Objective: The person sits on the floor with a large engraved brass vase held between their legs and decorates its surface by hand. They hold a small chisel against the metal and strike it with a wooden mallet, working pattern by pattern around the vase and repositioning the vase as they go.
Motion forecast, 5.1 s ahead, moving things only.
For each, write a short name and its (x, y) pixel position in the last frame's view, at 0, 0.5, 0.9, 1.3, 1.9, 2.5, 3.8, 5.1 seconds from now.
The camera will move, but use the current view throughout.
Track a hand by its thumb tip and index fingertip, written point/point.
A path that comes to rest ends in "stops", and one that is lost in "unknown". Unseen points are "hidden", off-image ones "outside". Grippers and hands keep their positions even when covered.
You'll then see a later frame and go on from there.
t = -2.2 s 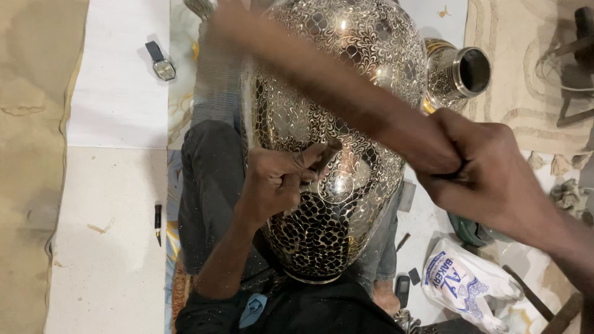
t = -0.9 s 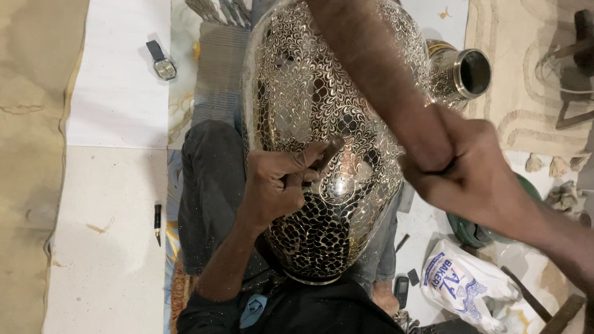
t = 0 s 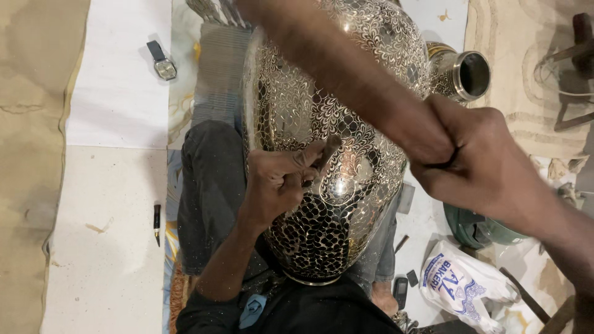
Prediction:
wooden mallet stick: (351, 76) (368, 70) (342, 75) (354, 81) (349, 113) (341, 119) (342, 128) (378, 83)
left hand: (307, 161)/(323, 160) (305, 156)/(324, 141) (306, 161)/(325, 155) (310, 164)/(321, 164) (303, 165)/(322, 159) (303, 162)/(324, 155) (304, 155)/(327, 152) (315, 153)/(327, 147)
right hand: (425, 167)/(435, 156) (423, 161)/(436, 145) (420, 167)/(421, 155) (430, 176)/(436, 159) (435, 190)/(435, 170) (433, 184)/(428, 159) (433, 170)/(428, 153) (399, 179)/(405, 165)

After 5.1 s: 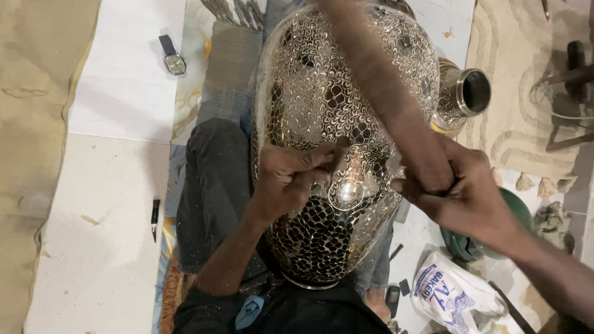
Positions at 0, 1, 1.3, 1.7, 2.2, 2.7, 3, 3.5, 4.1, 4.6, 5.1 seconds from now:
wooden mallet stick: (390, 93) (367, 107) (364, 125) (388, 125) (349, 141) (375, 97) (352, 137) (359, 110) (396, 113) (365, 90) (344, 128)
small metal chisel: (336, 157) (343, 159) (338, 160) (319, 152) (325, 167) (336, 162) (333, 164) (333, 160) (331, 155) (328, 156) (327, 161)
left hand: (322, 157)/(335, 152) (323, 162)/(342, 154) (316, 162)/(338, 154) (315, 155)/(324, 148) (313, 162)/(328, 155) (313, 172)/(329, 156) (311, 155)/(333, 158) (312, 162)/(333, 151) (315, 158)/(327, 144) (307, 161)/(322, 142) (312, 154)/(328, 149)
right hand: (405, 188)/(412, 174) (436, 186)/(442, 168) (445, 203)/(446, 177) (400, 209)/(410, 181) (426, 202)/(422, 182) (424, 189)/(439, 169) (437, 206)/(435, 183) (438, 193)/(439, 157) (429, 189)/(440, 173) (428, 187)/(439, 173) (441, 186)/(436, 163)

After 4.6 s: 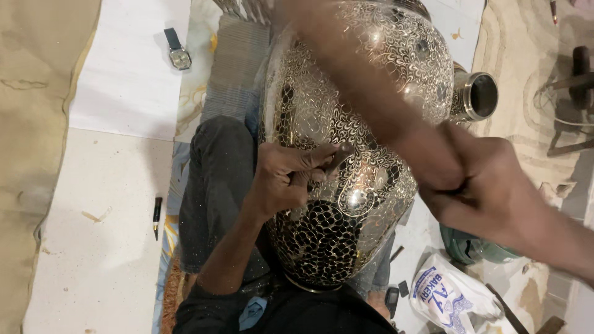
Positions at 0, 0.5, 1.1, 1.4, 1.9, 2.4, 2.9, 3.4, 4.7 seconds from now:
wooden mallet stick: (376, 93) (352, 130) (432, 98) (467, 196) (489, 140) (328, 94) (323, 117) (324, 125) (331, 65)
small metal chisel: (337, 160) (335, 164) (232, 107) (200, 157) (305, 129) (315, 146) (316, 152) (316, 157) (318, 140)
left hand: (314, 163)/(332, 146) (319, 156)/(338, 152) (246, 128)/(244, 111) (210, 159)/(194, 138) (304, 147)/(317, 134) (304, 147)/(317, 135) (302, 153)/(320, 136) (304, 153)/(325, 151) (309, 143)/(321, 133)
right hand: (436, 194)/(448, 179) (450, 193)/(445, 169) (437, 191)/(455, 180) (409, 225)/(418, 222) (413, 218)/(430, 198) (412, 166)/(406, 129) (428, 167)/(417, 147) (445, 174)/(439, 160) (436, 157)/(434, 141)

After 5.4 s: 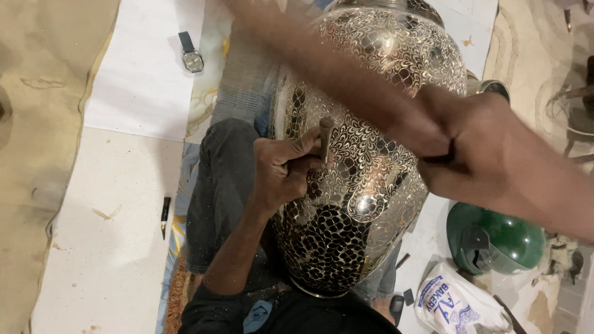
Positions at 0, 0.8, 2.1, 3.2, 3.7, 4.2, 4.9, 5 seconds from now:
wooden mallet stick: (343, 79) (319, 86) (414, 205) (386, 230) hidden hidden hidden hidden
small metal chisel: (325, 141) (324, 146) (215, 171) (216, 54) hidden hidden (247, 39) (250, 36)
left hand: (309, 151)/(324, 129) (312, 150)/(320, 130) (223, 176)/(206, 158) (236, 45)/(238, 47) (271, 53)/(273, 52) (285, 54)/(286, 50) (262, 37)/(256, 20) (266, 35)/(262, 24)
right hand: (438, 164)/(438, 146) (431, 160)/(427, 145) (394, 220)/(392, 221) (382, 241)/(385, 234) (426, 164)/(414, 146) (423, 140)/(405, 125) (411, 133)/(392, 118) (405, 131)/(386, 115)

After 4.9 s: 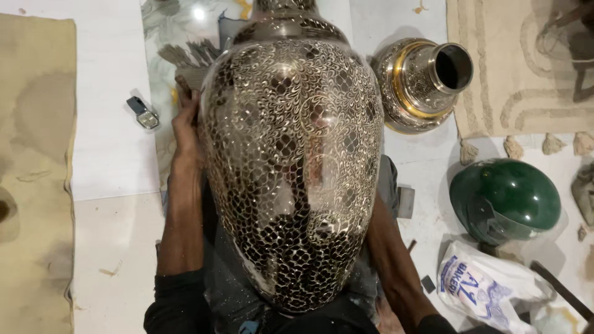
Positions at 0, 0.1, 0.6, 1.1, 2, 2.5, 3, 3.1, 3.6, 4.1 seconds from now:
large engraved brass vase: (292, 165) (295, 165) (294, 159) (292, 160) (291, 154) (295, 150) (302, 153) (306, 153) (302, 150) (300, 171)
wooden mallet stick: hidden hidden hidden hidden hidden (399, 238) (396, 217) (400, 211) (419, 250) (429, 242)
left hand: (193, 83)/(190, 67) (196, 80)/(197, 68) (213, 86)/(218, 77) (236, 90)/(245, 82) (199, 86)/(215, 75) (191, 117)/(204, 109) (196, 120)/(209, 115) (195, 121)/(207, 116) (204, 121)/(216, 118) (215, 114)/(228, 113)
right hand: (373, 124)/(353, 113) (367, 123)/(346, 112) (381, 131)/(361, 125) (399, 127)/(368, 127) (358, 130)/(347, 124) (399, 208)/(396, 219) (385, 219)/(391, 212) (393, 222)/(403, 216) (404, 251)/(417, 249) (403, 232)/(404, 232)

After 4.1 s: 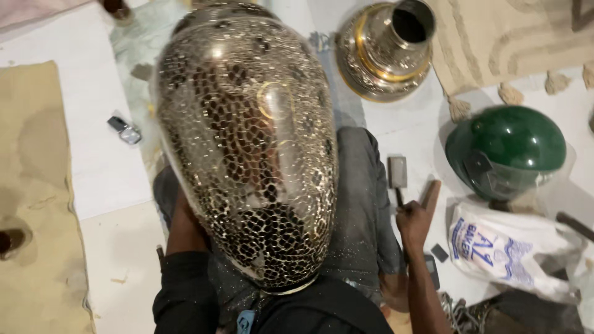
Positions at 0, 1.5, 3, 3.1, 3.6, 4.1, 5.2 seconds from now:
large engraved brass vase: (249, 148) (263, 151) (273, 152) (276, 150) (280, 148) (286, 143) (290, 140)
wooden mallet stick: (427, 209) (410, 234) stops
small metal chisel: hidden hidden hidden hidden (189, 125) (192, 125) (159, 142)
small hand brush: (399, 198) (320, 233) (333, 175) (323, 81) (280, 255) (228, 118) (213, 182)
left hand: (190, 119)/(204, 117) (200, 86)/(217, 92) (186, 95)/(207, 105) (186, 95)/(207, 106) (183, 99)/(205, 106) (183, 95)/(203, 111) (133, 114)/(147, 103)
right hand: (403, 205)/(404, 204) (341, 195)/(341, 196) (347, 186)/(336, 182) (346, 177)/(346, 176) (291, 216)/(290, 208) (267, 184)/(277, 186) (237, 188)/(241, 181)

